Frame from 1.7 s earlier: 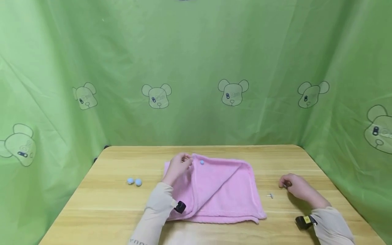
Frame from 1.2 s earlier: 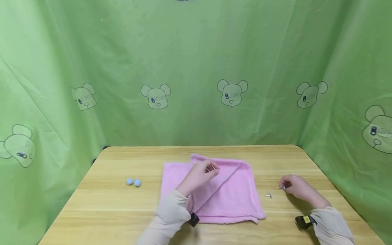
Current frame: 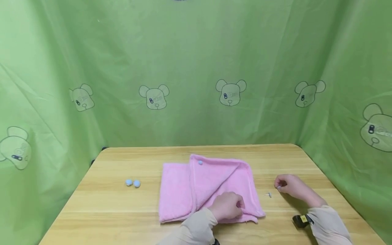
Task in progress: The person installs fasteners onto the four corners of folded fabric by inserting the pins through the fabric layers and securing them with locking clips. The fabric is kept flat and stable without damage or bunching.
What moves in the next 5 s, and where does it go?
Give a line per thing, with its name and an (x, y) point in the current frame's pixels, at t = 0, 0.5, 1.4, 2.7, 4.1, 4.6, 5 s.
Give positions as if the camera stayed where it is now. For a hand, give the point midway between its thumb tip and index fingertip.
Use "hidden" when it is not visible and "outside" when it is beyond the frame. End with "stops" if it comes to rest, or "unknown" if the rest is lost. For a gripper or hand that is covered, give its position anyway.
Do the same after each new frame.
small fastener pin: (279, 187) (276, 183) (244, 180) (232, 178) hidden hidden hidden
left hand: (250, 209) (245, 189) (233, 169) (240, 172) (237, 176) (187, 172) (155, 177)
right hand: (285, 187) (282, 182) (253, 179) (244, 171) (244, 175) stops

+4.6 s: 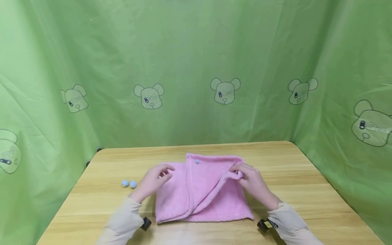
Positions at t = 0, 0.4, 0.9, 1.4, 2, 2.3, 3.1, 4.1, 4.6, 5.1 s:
round blue locking cap: (134, 184) (134, 184) (135, 183) (136, 182) (148, 167) (161, 158) (208, 152) (225, 164) (226, 165) (227, 168)
left hand: (183, 172) (151, 177) (148, 182) (150, 181) (163, 164) (175, 156) (219, 150) (234, 162) (235, 164) (236, 167)

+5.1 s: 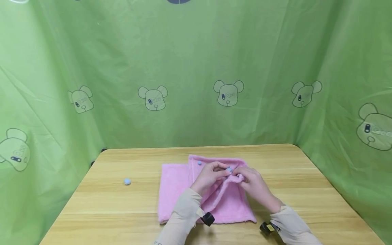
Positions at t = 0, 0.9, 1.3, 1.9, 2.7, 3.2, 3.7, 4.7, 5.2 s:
folded pink fabric: (208, 191) (208, 191) (207, 191) (207, 190) (207, 190) (207, 191) (207, 191) (203, 187) (199, 185)
small fastener pin: hidden hidden hidden (268, 194) (268, 194) (268, 195) (267, 195) (261, 175) (240, 177)
round blue locking cap: (229, 170) (230, 170) (231, 172) (211, 164) (207, 165) stops
left hand: (239, 169) (239, 178) (238, 176) (215, 162) (204, 161) (230, 172) (247, 215) (245, 197) (227, 175)
right hand: (243, 176) (242, 176) (243, 175) (264, 160) (274, 191) (274, 194) (274, 193) (270, 174) (250, 176)

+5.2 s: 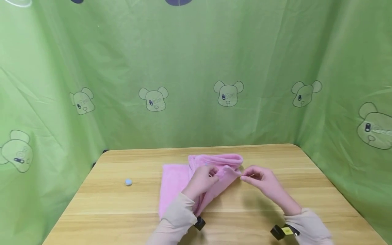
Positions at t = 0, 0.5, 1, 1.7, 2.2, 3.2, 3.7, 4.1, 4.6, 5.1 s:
left hand: (228, 175) (224, 174) (227, 175) (229, 176) (231, 177) (238, 179) (237, 180) (224, 176) (170, 171) (142, 177)
right hand: (251, 176) (235, 184) (232, 182) (230, 185) (235, 179) (236, 175) (235, 178) stops

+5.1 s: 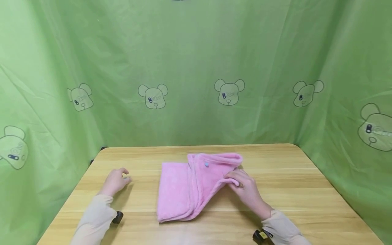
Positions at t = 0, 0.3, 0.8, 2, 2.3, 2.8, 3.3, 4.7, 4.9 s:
round blue locking cap: (127, 179) (127, 179) (136, 173) (209, 165) (215, 169) (218, 172) (219, 173) (221, 177) (224, 181)
left hand: (141, 175) (141, 178) (150, 171) (219, 162) (224, 167) (226, 170) (227, 171) (209, 165) (190, 157)
right hand: (234, 178) (234, 179) (234, 179) (234, 181) (233, 181) (232, 182) (232, 182) (234, 183) (237, 186)

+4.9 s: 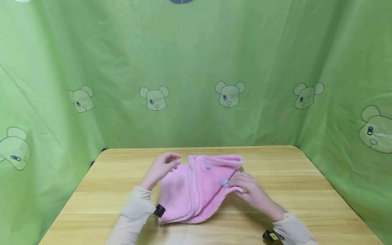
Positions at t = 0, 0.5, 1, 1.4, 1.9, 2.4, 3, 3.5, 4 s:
round blue locking cap: (208, 166) (208, 166) (208, 166) (208, 166) (208, 166) (208, 166) (208, 168) (222, 172) hidden
round blue locking cap: (225, 182) (234, 196) (237, 207) stops
left hand: (191, 159) (174, 160) (175, 165) stops
right hand: (238, 188) (246, 201) (249, 212) (249, 197) (221, 151) (205, 159) (205, 164) (219, 162) unknown

